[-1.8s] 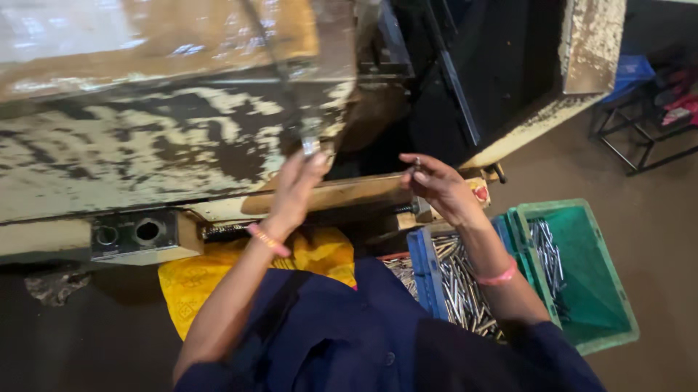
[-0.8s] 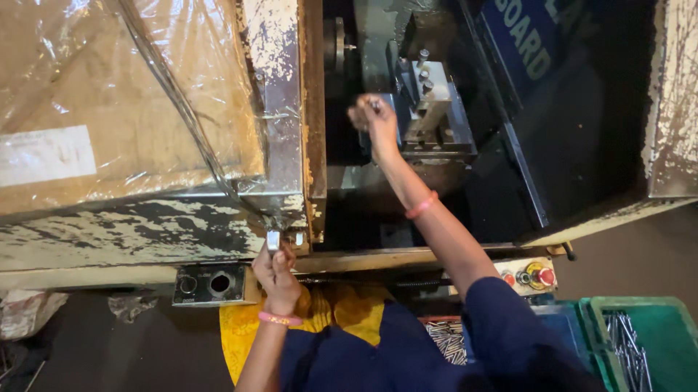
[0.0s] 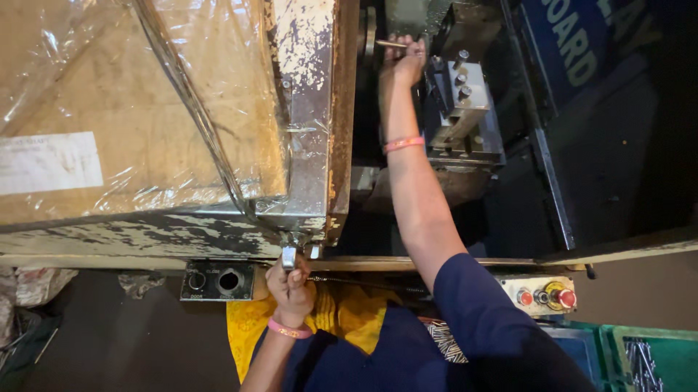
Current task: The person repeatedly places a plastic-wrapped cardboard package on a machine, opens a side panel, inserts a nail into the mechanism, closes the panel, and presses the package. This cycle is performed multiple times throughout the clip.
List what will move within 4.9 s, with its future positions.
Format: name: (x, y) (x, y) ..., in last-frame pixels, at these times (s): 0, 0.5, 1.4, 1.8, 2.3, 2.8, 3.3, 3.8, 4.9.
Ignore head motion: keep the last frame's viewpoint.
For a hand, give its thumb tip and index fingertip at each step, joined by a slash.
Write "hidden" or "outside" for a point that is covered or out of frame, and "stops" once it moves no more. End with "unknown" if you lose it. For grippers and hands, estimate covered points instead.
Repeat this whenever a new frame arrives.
sliding machine door with plastic-wrapped cardboard cover: (136, 131) (142, 133) (156, 147) (156, 147) (156, 147) (156, 147) (156, 147) (144, 105) (275, 146)
slim steel pin: (416, 48) (389, 43) (395, 44) hidden hidden hidden hidden (380, 15) hidden
slim steel pin: (392, 44) (403, 54) (407, 66) (412, 63) (401, 69) (403, 47) (393, 95) (387, 133) (480, 227)
black rotary switch knob: (196, 280) (196, 280) (202, 278) (205, 284) (202, 290) (203, 281) (206, 276) (213, 266) (213, 266)
left hand: (294, 269)/(304, 268) (294, 275)/(302, 272) (203, 275)/(196, 279) (210, 276)/(199, 288) (202, 277)/(219, 292) (208, 278)/(199, 287) (253, 252)/(239, 256) (289, 225)/(292, 191) (331, 231)/(315, 187)
right hand: (429, 21)/(430, 10) (416, 13)/(398, 19) (392, 13)/(394, 19) (392, 12)/(397, 17) (387, 23)/(380, 30) (379, 8)/(386, 29) (397, 55)/(374, 58) (386, 123)/(366, 101) (469, 218)/(464, 210)

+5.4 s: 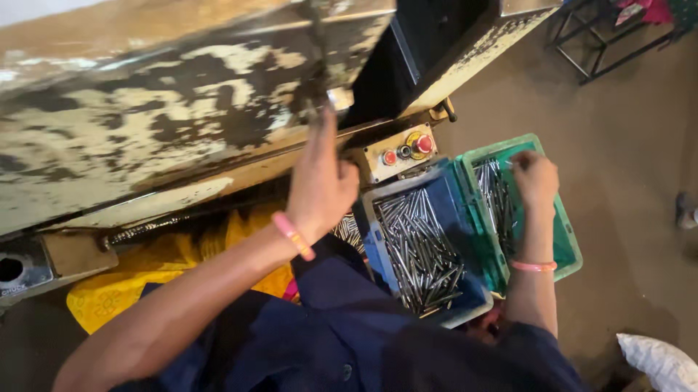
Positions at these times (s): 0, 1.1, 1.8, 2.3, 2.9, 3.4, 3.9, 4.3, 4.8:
sliding machine door with plastic-wrapped cardboard cover: (164, 87) outside stops
slim steel pin: hidden hidden (399, 158) (451, 104) outside outside outside outside outside
left hand: (344, 162)/(323, 99) (342, 149)/(335, 93) (198, 167)/(197, 144) (152, 46)/outside (168, 20)/outside (205, 10)/outside (210, 22)/outside (209, 29)/outside (205, 26)/outside
right hand: (516, 161)/(515, 157) (408, 213)/(408, 206) (407, 166)/(401, 155) (428, 74)/(425, 51) outside outside outside outside outside

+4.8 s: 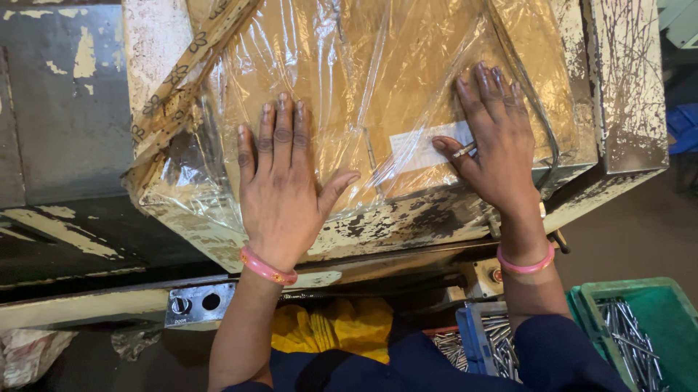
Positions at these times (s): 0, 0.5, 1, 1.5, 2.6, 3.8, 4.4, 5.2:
left hand: (358, 171)/(296, 103) (357, 171)/(295, 104) (357, 168)/(297, 103) (358, 168)/(297, 103) (356, 163)/(296, 98) (354, 159)/(296, 94) (351, 157)/(293, 94) (340, 143)/(280, 85)

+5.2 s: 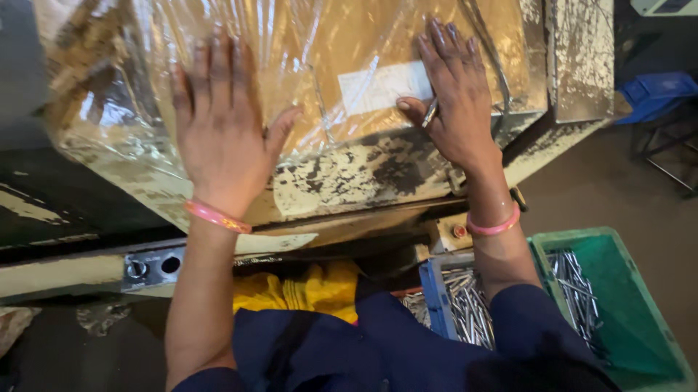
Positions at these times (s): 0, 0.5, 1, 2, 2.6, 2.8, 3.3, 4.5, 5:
sliding machine door with plastic-wrapped cardboard cover: (305, 98) (305, 98) (311, 126) (306, 108) (280, 115) (267, 115) (259, 120) (271, 124) (291, 121)
slim steel pin: hidden hidden hidden hidden (395, 27) (395, 27) hidden (415, 71) (410, 79)
slim steel pin: (430, 113) (523, 198) (507, 219) (474, 203) (416, 110) (410, 76) (404, 43) (404, 44) (409, 40)
left hand: (301, 104)/(233, 40) (369, 159)/(308, 96) (486, 192)/(483, 186) (378, 192)/(375, 207) (333, 220)/(335, 232) (340, 233)/(339, 239) (355, 260)/(354, 262) (351, 273)/(348, 273) (361, 270)/(357, 266)
right hand: (393, 99)/(422, 35) (491, 167)/(476, 157) (516, 211)/(497, 207) (474, 199)/(463, 201) (414, 112)/(405, 103) (405, 71)/(400, 61) (399, 22)/(402, 12) (418, 17)/(403, 28) (414, 22)/(403, 33)

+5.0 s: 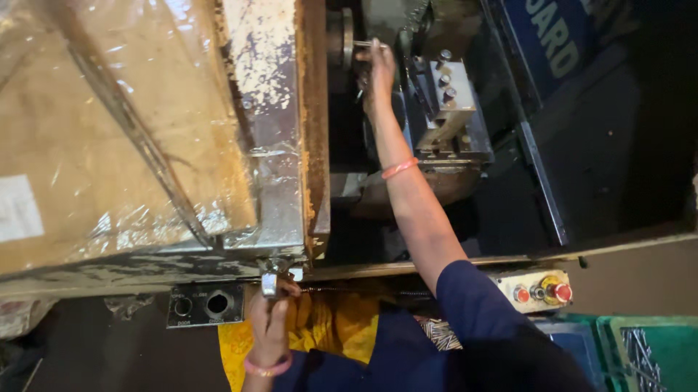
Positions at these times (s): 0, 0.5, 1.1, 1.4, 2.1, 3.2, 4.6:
sliding machine door with plastic-wrapped cardboard cover: (125, 152) (116, 168) (116, 168) (116, 168) (116, 168) (130, 117) (362, 145)
slim steel pin: (361, 91) (367, 91) (375, 91) (379, 90) (379, 85) (380, 164) (545, 288)
slim steel pin: (368, 44) hidden hidden hidden hidden (351, 20) hidden
black rotary switch knob: (182, 307) (194, 297) (192, 306) (192, 305) (194, 291) (182, 304) (182, 304)
left hand: (283, 301)/(284, 293) (192, 302)/(177, 314) (198, 314)/(192, 311) (188, 298)/(200, 310) (198, 286)/(182, 295) (267, 244)/(264, 216) (495, 258)/(503, 214)
right hand: (376, 22)/(366, 33) (369, 10)/(369, 28) (356, 28)/(346, 27) (356, 22)/(358, 39) (361, 8)/(364, 39) (380, 149)/(363, 130) (546, 267)/(530, 248)

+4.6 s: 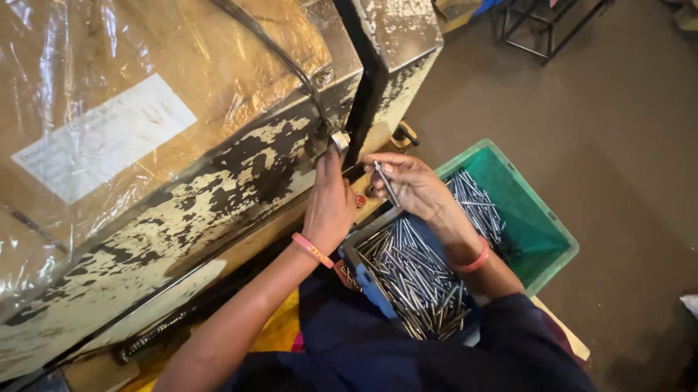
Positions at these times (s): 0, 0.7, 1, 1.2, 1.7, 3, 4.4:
slim steel pin: (386, 184) (374, 184) (371, 179) (373, 173) (376, 175) (362, 193) (226, 178)
left hand: (346, 182)/(330, 142) (356, 181)/(363, 168) (354, 176)/(357, 163) (359, 172)/(362, 158) (362, 174)/(366, 163) (344, 192)/(346, 186) (211, 186)/(206, 167)
right hand: (386, 166)/(369, 157) (379, 183)/(373, 174) (375, 181)/(372, 171) (379, 177)/(380, 165) (383, 177)/(378, 171) (370, 187)/(362, 186) (244, 181)/(233, 175)

